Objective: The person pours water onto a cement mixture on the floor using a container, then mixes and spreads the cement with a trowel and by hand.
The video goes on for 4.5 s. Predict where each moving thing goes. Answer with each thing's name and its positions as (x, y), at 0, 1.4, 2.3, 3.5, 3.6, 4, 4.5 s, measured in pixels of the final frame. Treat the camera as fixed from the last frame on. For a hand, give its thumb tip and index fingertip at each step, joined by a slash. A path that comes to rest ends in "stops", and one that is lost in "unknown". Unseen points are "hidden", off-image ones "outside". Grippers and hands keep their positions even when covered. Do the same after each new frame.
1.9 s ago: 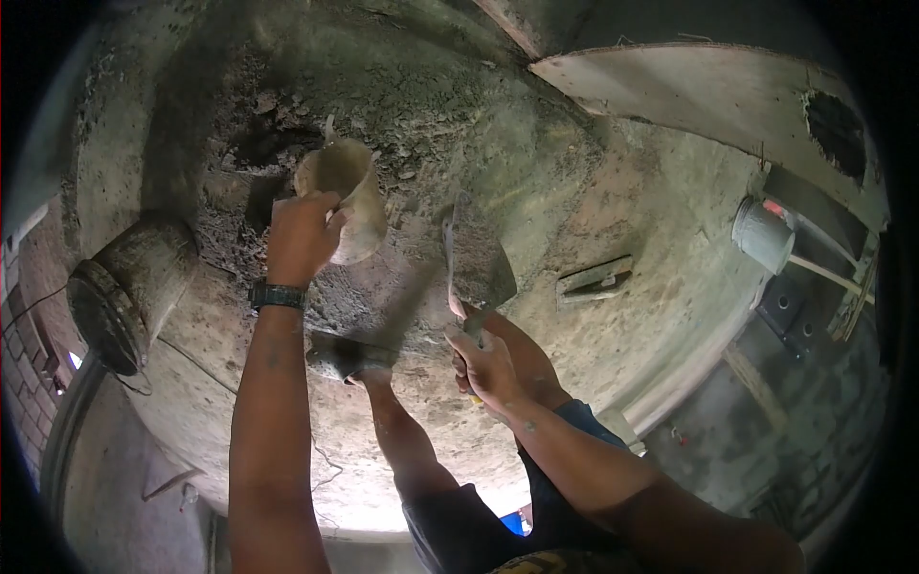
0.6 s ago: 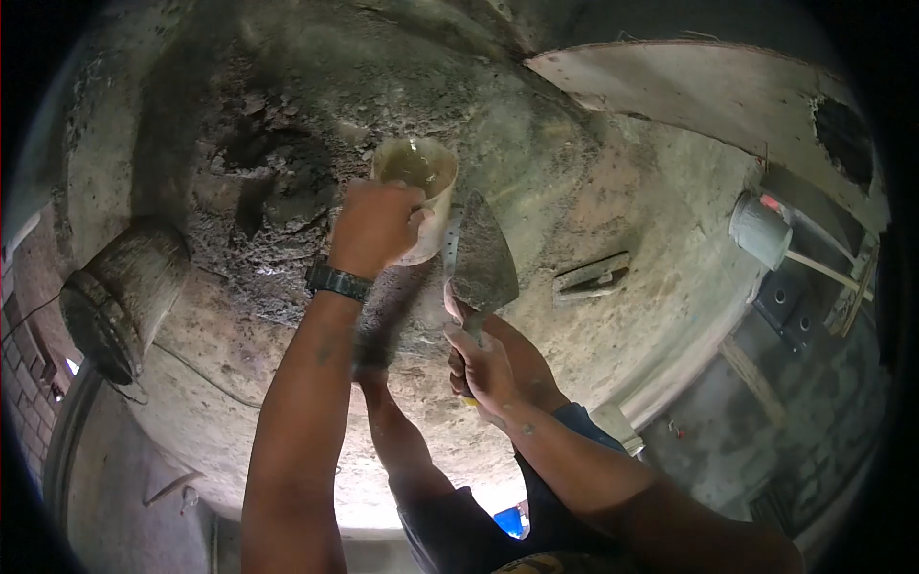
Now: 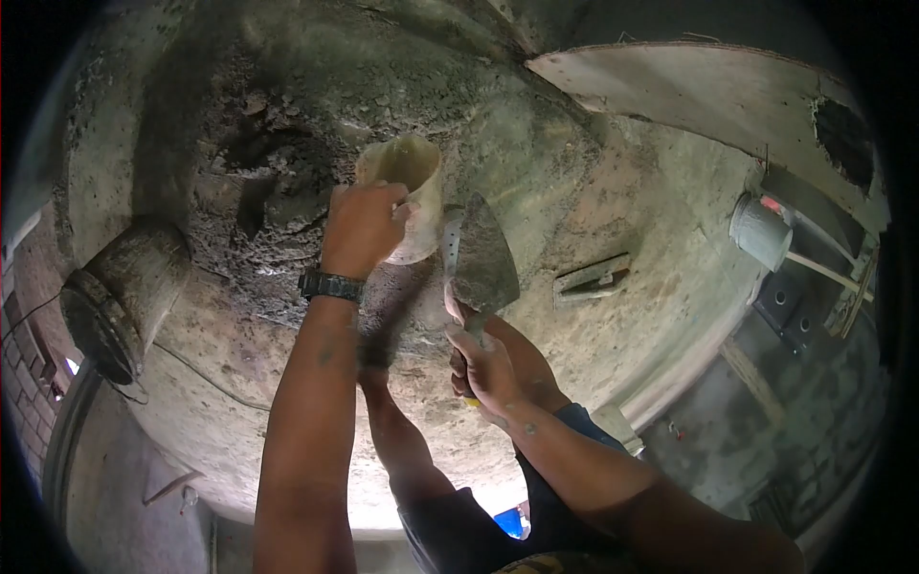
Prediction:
yellowish plastic water container: (404, 195) (289, 230) (263, 379) stops
pointed metal trowel: (480, 267) (470, 241) (437, 195) (504, 120) (490, 114) (339, 169) (465, 130)
left hand: (412, 208)/(403, 201) (297, 282)/(290, 278) (282, 371)/(278, 372) (108, 323)/(86, 329) (106, 322)/(87, 327) stops
right hand: (450, 330)/(460, 350) (450, 313)/(451, 322) (464, 202)/(453, 220) (513, 143)/(520, 166) (491, 136)/(501, 156) (362, 188)/(380, 181) (451, 161)/(472, 175)

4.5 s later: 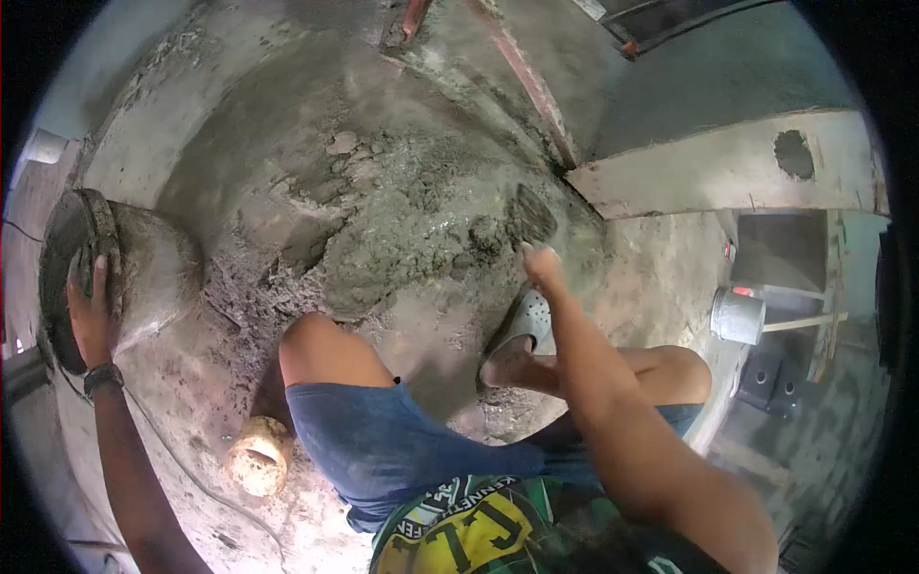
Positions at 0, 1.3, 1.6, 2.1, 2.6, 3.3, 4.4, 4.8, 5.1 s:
pointed metal trowel: (533, 217) (489, 236) (434, 246) (439, 269) (453, 263) (483, 258) (441, 257) (456, 228) (481, 250)
right hand: (520, 242)/(531, 261) (505, 248)/(517, 284) (451, 261)/(465, 280) (452, 291)/(467, 307) (470, 288)/(484, 308) (500, 276)/(521, 303) (459, 276)/(483, 287) (468, 254)/(486, 270) (494, 260)/(514, 273)

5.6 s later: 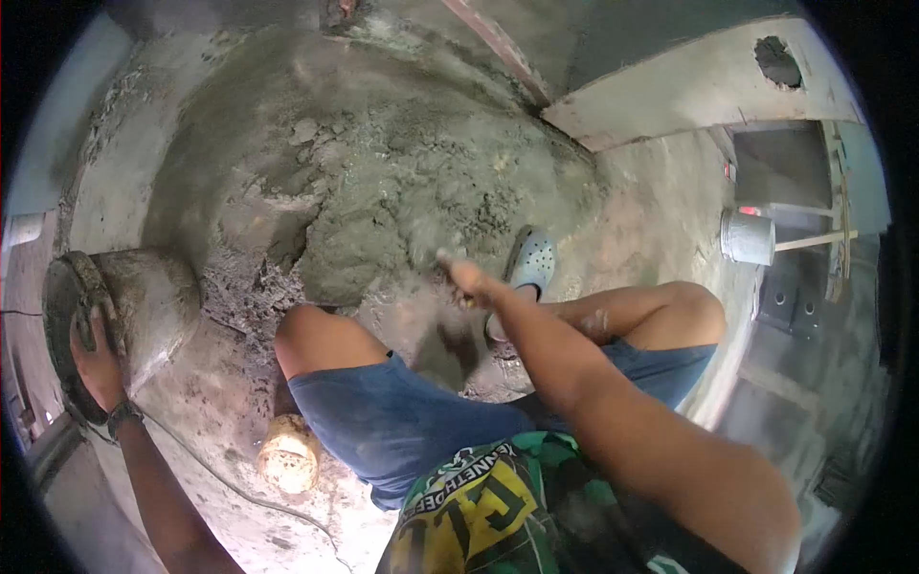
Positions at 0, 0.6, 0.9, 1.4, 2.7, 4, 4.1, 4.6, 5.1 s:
pointed metal trowel: (429, 238) (456, 232) (454, 211) (471, 209) (477, 140) (404, 102) (409, 88) (285, 86) (301, 201)
left hand: (102, 319)/(76, 312) (98, 316)/(76, 319) (97, 317)/(73, 325) (95, 330)/(78, 319) (95, 316)/(76, 326) (88, 355)/(88, 315) (91, 352)/(87, 314) (89, 337)/(74, 323) (95, 316)/(70, 318)
right hand: (440, 248)/(446, 283) (465, 248)/(488, 260) (473, 228)/(490, 260) (476, 253)/(489, 262) (474, 158)/(497, 162) (435, 134)/(448, 127) (434, 114)/(448, 111) (321, 104)/(332, 90) (353, 190)/(346, 179)

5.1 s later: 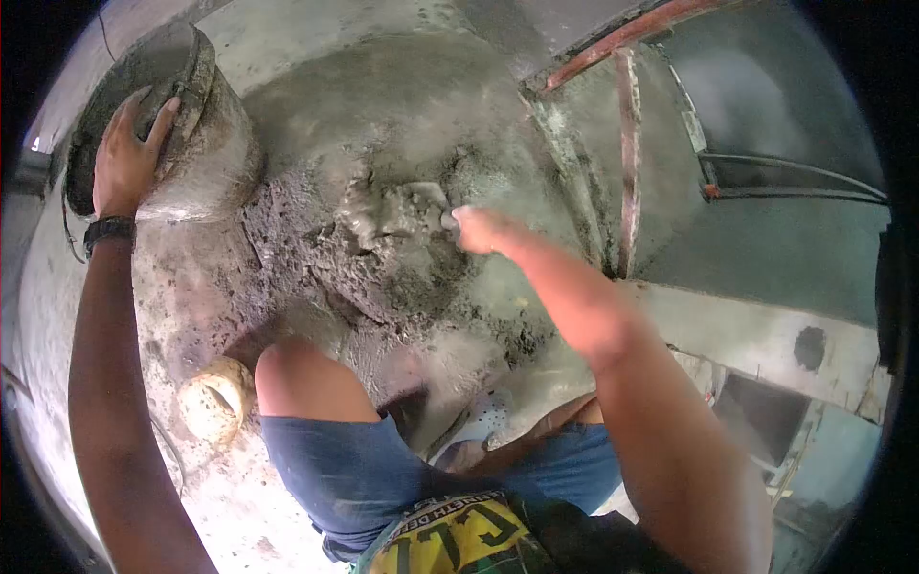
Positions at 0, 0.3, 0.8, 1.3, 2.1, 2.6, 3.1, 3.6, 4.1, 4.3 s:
pointed metal trowel: (414, 208) (424, 291) (428, 290) (464, 259) (388, 204) (395, 194) (387, 193) (416, 220) (402, 315) (497, 286)
left hand: (176, 116)/(152, 88) (171, 114)/(144, 93) (175, 122)/(148, 94) (159, 120)/(152, 90) (160, 115)/(132, 103) (164, 116)/(137, 102) (162, 117)/(136, 104) (158, 121)/(144, 86) (170, 124)/(149, 94) (169, 111)/(146, 88)
right hand: (462, 237)/(461, 223) (471, 327)/(492, 321) (452, 312)/(469, 322) (491, 291)/(514, 303) (410, 221)/(445, 232) (412, 208)/(444, 209) (410, 208)/(440, 210) (442, 241)/(471, 257) (438, 333)/(456, 342) (510, 313)/(523, 325)

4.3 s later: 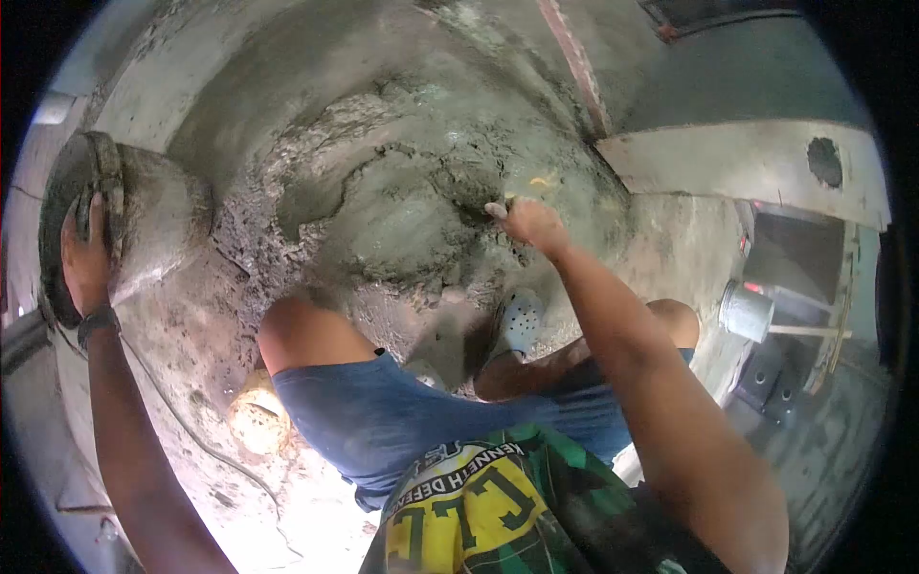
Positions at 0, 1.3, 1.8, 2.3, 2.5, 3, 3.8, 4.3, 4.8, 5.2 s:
pointed metal trowel: (465, 189) (447, 273) (463, 268) (560, 193) (510, 231) (467, 213) (380, 229) (385, 190) (441, 197) (376, 214)
left hand: (97, 205)/(72, 202) (81, 229)/(78, 192) (84, 225)/(79, 192) (87, 228)/(84, 191) (84, 226)/(82, 186) (83, 234)/(86, 194) (83, 239)/(87, 201) (90, 225)/(84, 199) (94, 226)/(82, 202) (102, 210)/(72, 207)
right hand: (488, 209)/(511, 217) (486, 278)/(507, 278) (490, 287)/(511, 287) (563, 220)/(571, 240) (518, 240)/(527, 257) (458, 261)/(475, 253) (387, 255)/(398, 284) (426, 252)/(437, 235) (472, 202)/(480, 212) (415, 263)/(428, 249)

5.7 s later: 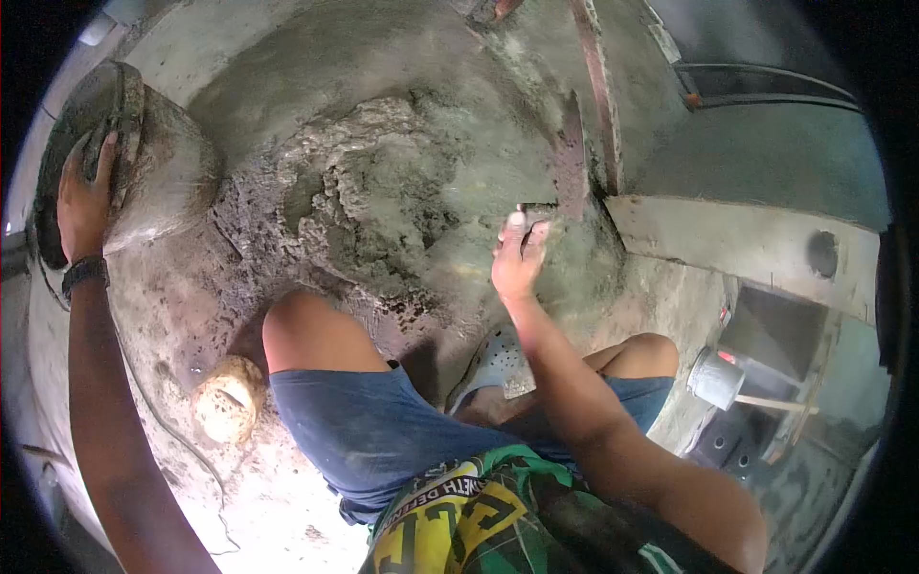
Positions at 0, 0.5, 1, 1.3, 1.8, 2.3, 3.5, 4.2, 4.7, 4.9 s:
pointed metal trowel: (570, 169) (551, 205) (391, 232) (371, 241) (511, 118) (368, 187) (384, 211) (352, 58) (346, 181) (384, 190)
left hand: (80, 179)/(100, 130) (112, 147)/(79, 141) (111, 141)/(77, 141) (113, 152)/(80, 141) (89, 183)/(98, 134) (112, 148)/(81, 139) (111, 149)/(81, 141) (110, 140)/(80, 143) (98, 156)/(75, 134) (107, 156)/(81, 143)
right hand: (505, 214)/(506, 224) (530, 236)/(539, 249) (412, 254)/(416, 272) (405, 282)/(425, 285) (520, 131)/(536, 154) (408, 230)/(427, 229) (437, 265)/(454, 251) (354, 67)/(381, 69) (384, 194)/(413, 193) (435, 201)/(469, 196)

